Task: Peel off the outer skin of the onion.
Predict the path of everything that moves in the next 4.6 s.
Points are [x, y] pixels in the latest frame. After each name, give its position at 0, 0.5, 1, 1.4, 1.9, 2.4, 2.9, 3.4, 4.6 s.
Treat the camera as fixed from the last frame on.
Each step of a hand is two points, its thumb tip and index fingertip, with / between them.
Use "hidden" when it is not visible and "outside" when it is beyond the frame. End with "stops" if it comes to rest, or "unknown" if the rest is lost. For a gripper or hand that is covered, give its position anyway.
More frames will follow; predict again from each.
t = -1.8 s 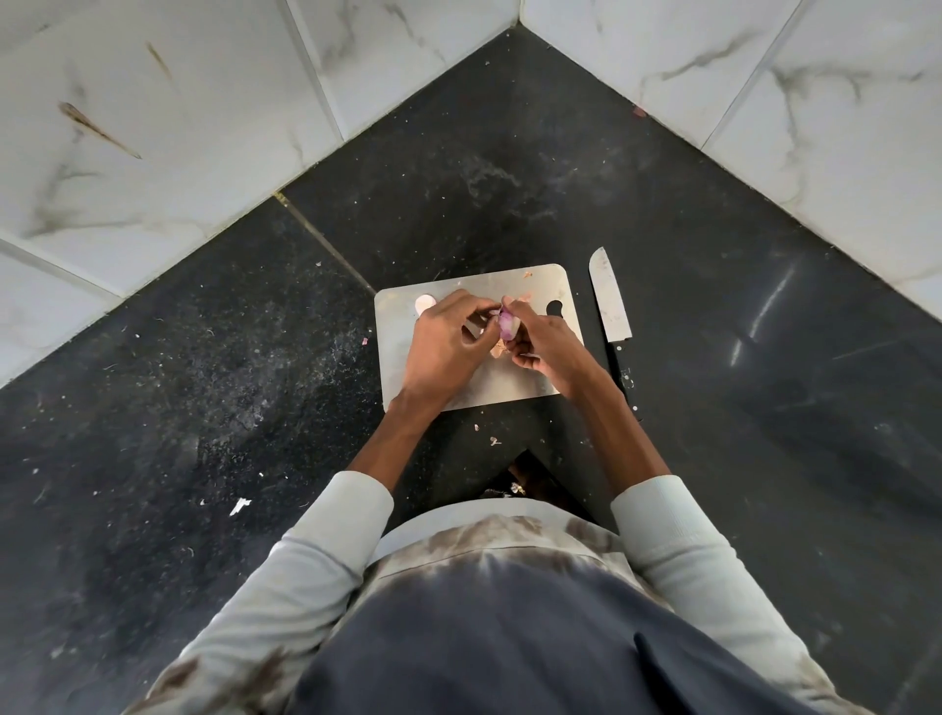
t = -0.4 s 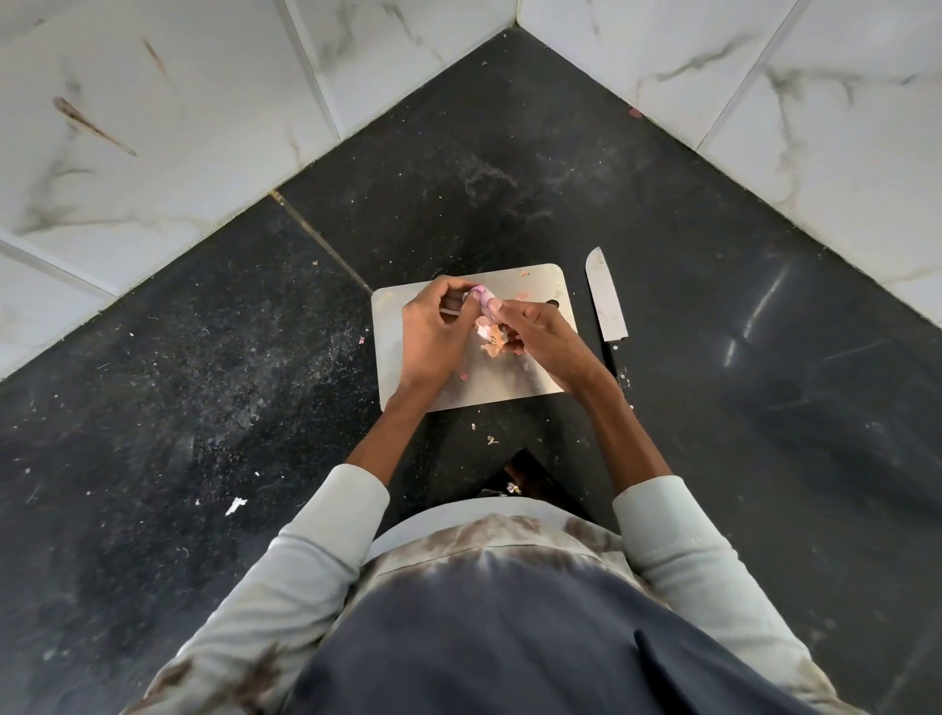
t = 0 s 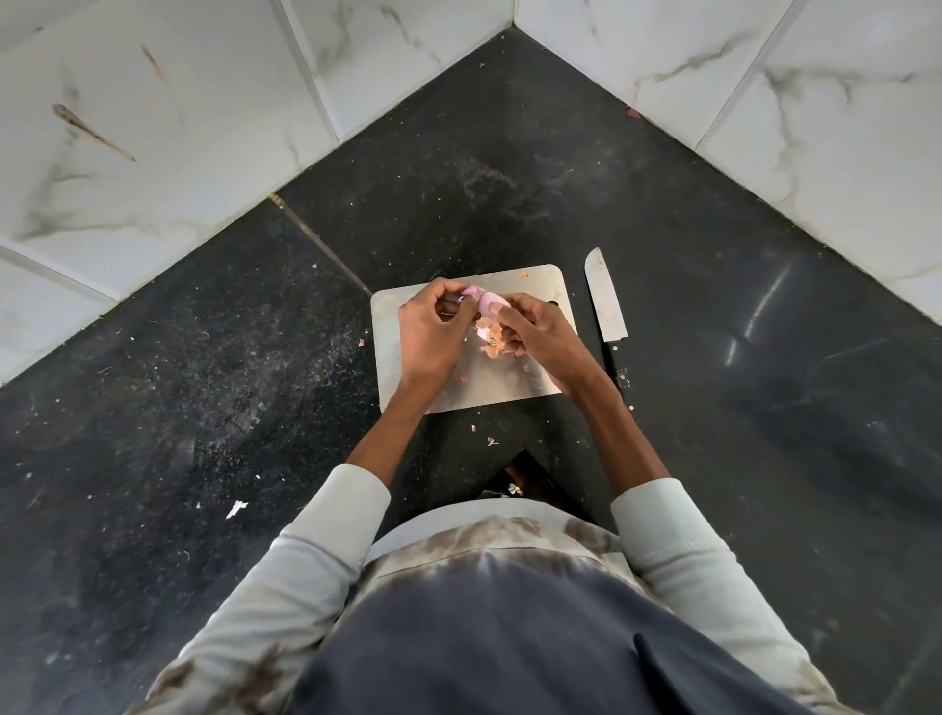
larger pink onion: [483, 301] [485, 300] [480, 301] [489, 306] [492, 302] [499, 306] [505, 303] [507, 304] [462, 291]
left hand: [473, 293]/[473, 289] [476, 296]/[479, 294] [472, 298]/[476, 300] [474, 302]/[476, 304] [470, 297]/[477, 299] [475, 299]/[476, 301] [467, 305]/[478, 299] [480, 305]/[479, 303] [419, 319]/[421, 296]
right hand: [494, 304]/[490, 309] [500, 302]/[505, 302] [500, 307]/[501, 301] [500, 305]/[503, 294] [504, 308]/[516, 291] [506, 303]/[521, 280] [512, 302]/[520, 289] [514, 300]/[524, 290] [459, 289]/[463, 280]

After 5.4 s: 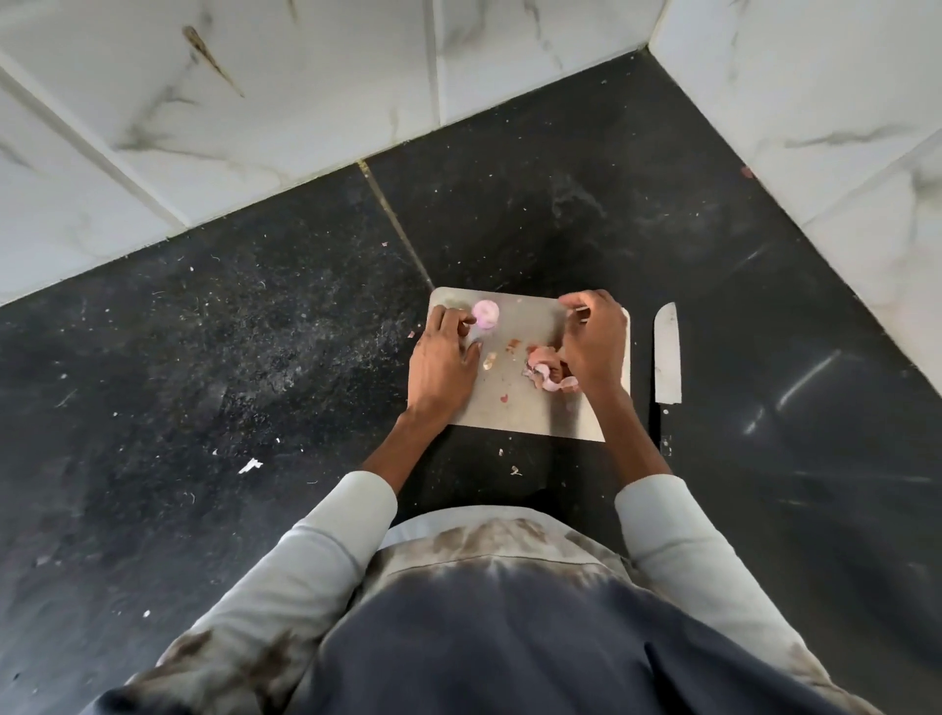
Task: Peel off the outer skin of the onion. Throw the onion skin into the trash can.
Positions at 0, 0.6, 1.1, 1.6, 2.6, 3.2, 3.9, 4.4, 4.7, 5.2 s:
bunch of onion skins: [549, 370] [549, 370] [549, 370] [549, 370] [536, 359] [543, 350] [487, 343] [489, 342] [481, 343] [471, 351]
left hand: [480, 339]/[467, 318] [496, 305]/[495, 288] [514, 298]/[516, 293] [514, 328]/[517, 324] [509, 357]/[526, 351] [496, 339]/[510, 342] [492, 316]/[526, 315] [479, 330]/[508, 324] [471, 329]/[495, 326] [461, 334]/[485, 333]
right hand: [572, 316]/[564, 304] [594, 328]/[578, 311] [613, 336]/[607, 316] [621, 358]/[603, 338] [519, 379]/[549, 333] [554, 359]/[554, 346] [483, 352]/[487, 325] [573, 342]/[558, 308] [512, 378]/[551, 336] [510, 363]/[510, 357]

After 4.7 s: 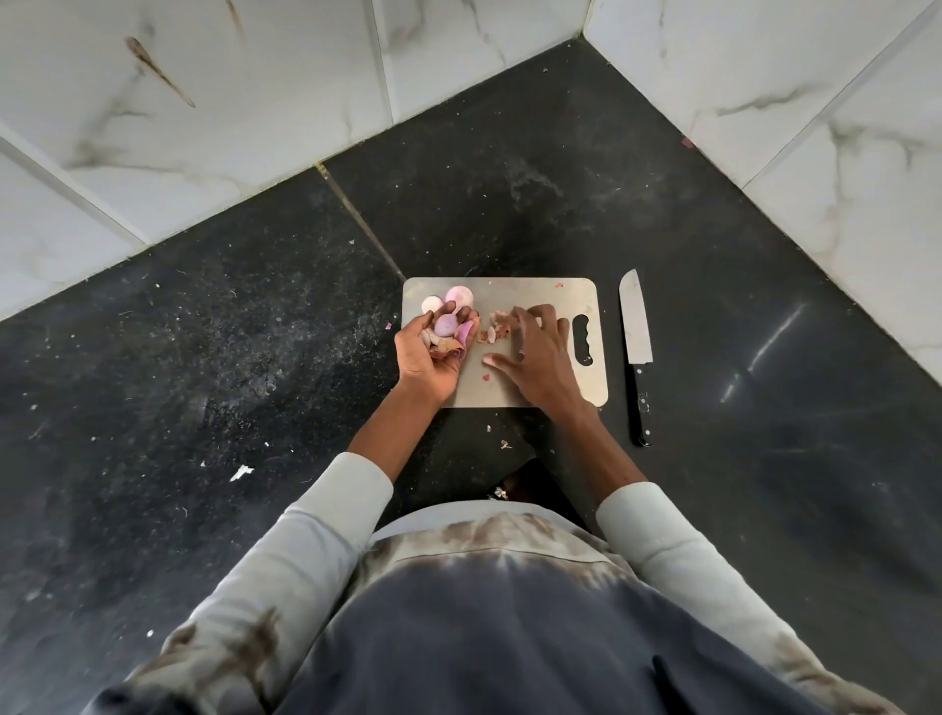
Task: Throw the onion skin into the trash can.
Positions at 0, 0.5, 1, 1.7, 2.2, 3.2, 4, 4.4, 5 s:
bunch of onion skins: [450, 332] [442, 341] [451, 340] [457, 344] [457, 339] [434, 337] [430, 340] [444, 350] [423, 361]
left hand: [438, 316]/[460, 309] [429, 321]/[452, 317] [436, 319]/[459, 318] [450, 321]/[463, 323] [448, 316]/[467, 319] [426, 318]/[445, 315] [423, 320]/[442, 318] [435, 334]/[454, 331] [410, 343]/[430, 340]
right hand: [484, 357]/[515, 314] [480, 344]/[479, 338] [493, 303]/[499, 299] [456, 333]/[464, 314] [465, 337]/[463, 328] [553, 357]/[536, 343] [512, 368]/[502, 364] [526, 395]/[507, 381] [492, 379]/[490, 374]

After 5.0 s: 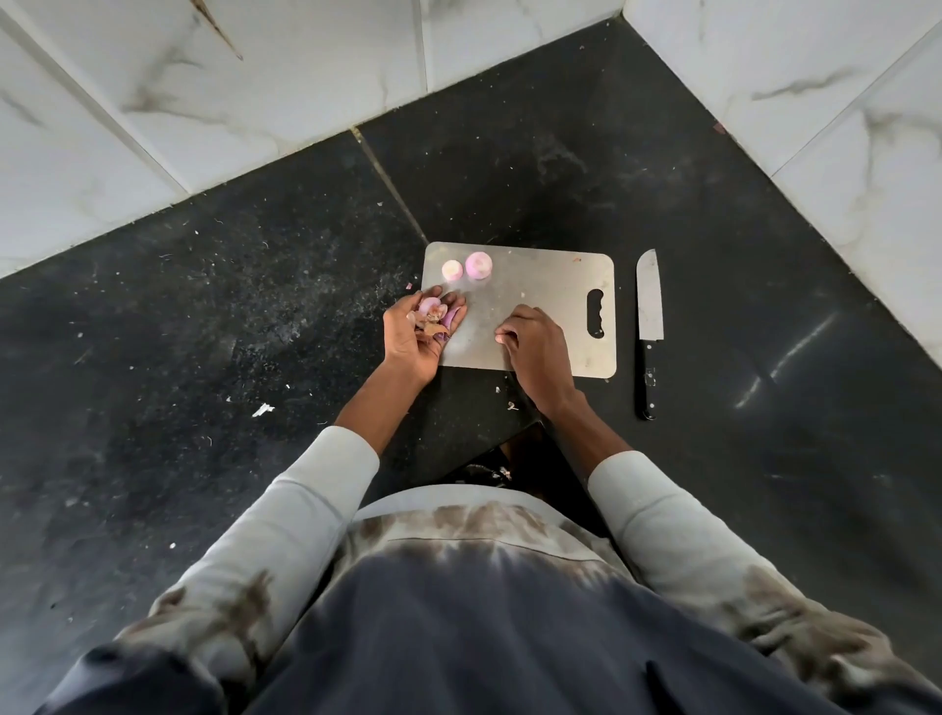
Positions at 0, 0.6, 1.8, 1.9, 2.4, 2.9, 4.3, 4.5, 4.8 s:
bunch of onion skins: [437, 317] [443, 323] [470, 374] [468, 374] [465, 379] [473, 378] [474, 505] stops
left hand: [426, 297]/[445, 295] [412, 311]/[432, 310] [446, 398]/[466, 402] [446, 397]/[466, 402] [433, 389]/[453, 392] [436, 393]/[459, 396] unknown
right hand: [503, 339]/[501, 334] [522, 332]/[511, 329] [510, 422]/[511, 423] [505, 421]/[504, 423] [507, 401]/[498, 395] [511, 408]/[508, 396] [492, 521]/[492, 517] [475, 513]/[490, 517] [481, 551]/[485, 517]

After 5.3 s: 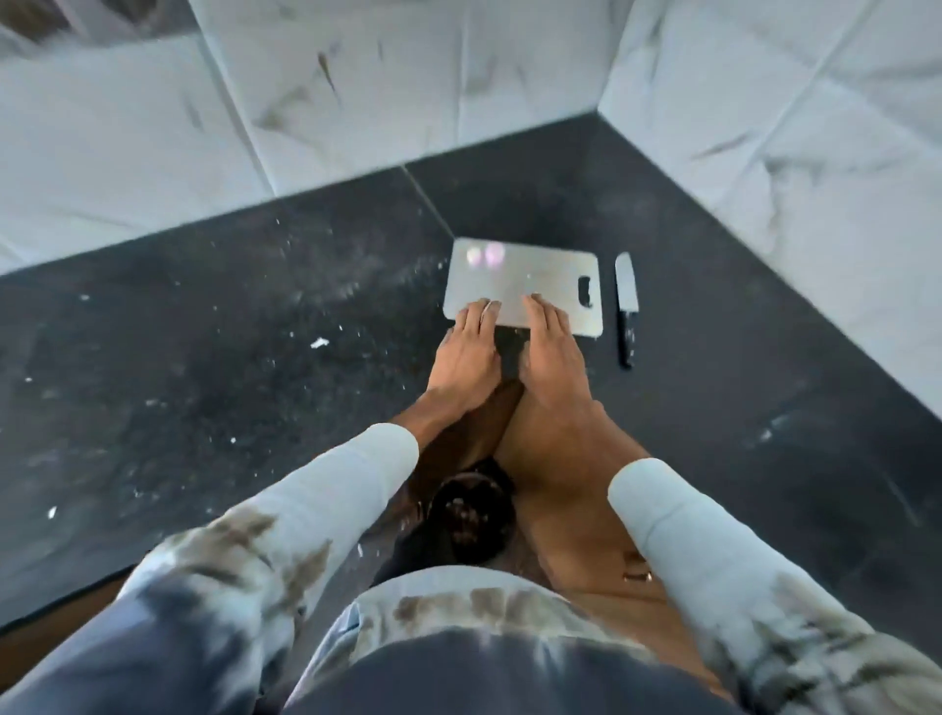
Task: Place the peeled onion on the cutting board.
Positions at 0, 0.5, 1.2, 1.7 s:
larger pink onion: [495, 254] [495, 254] [498, 240] [530, 252]
left hand: [487, 352]/[491, 307] [460, 251]/[457, 227] [471, 230]/[473, 216] [491, 236]/[486, 229]
right hand: [532, 347]/[530, 299] [516, 259]/[523, 225] [487, 237]/[489, 217] [520, 246]/[539, 231]

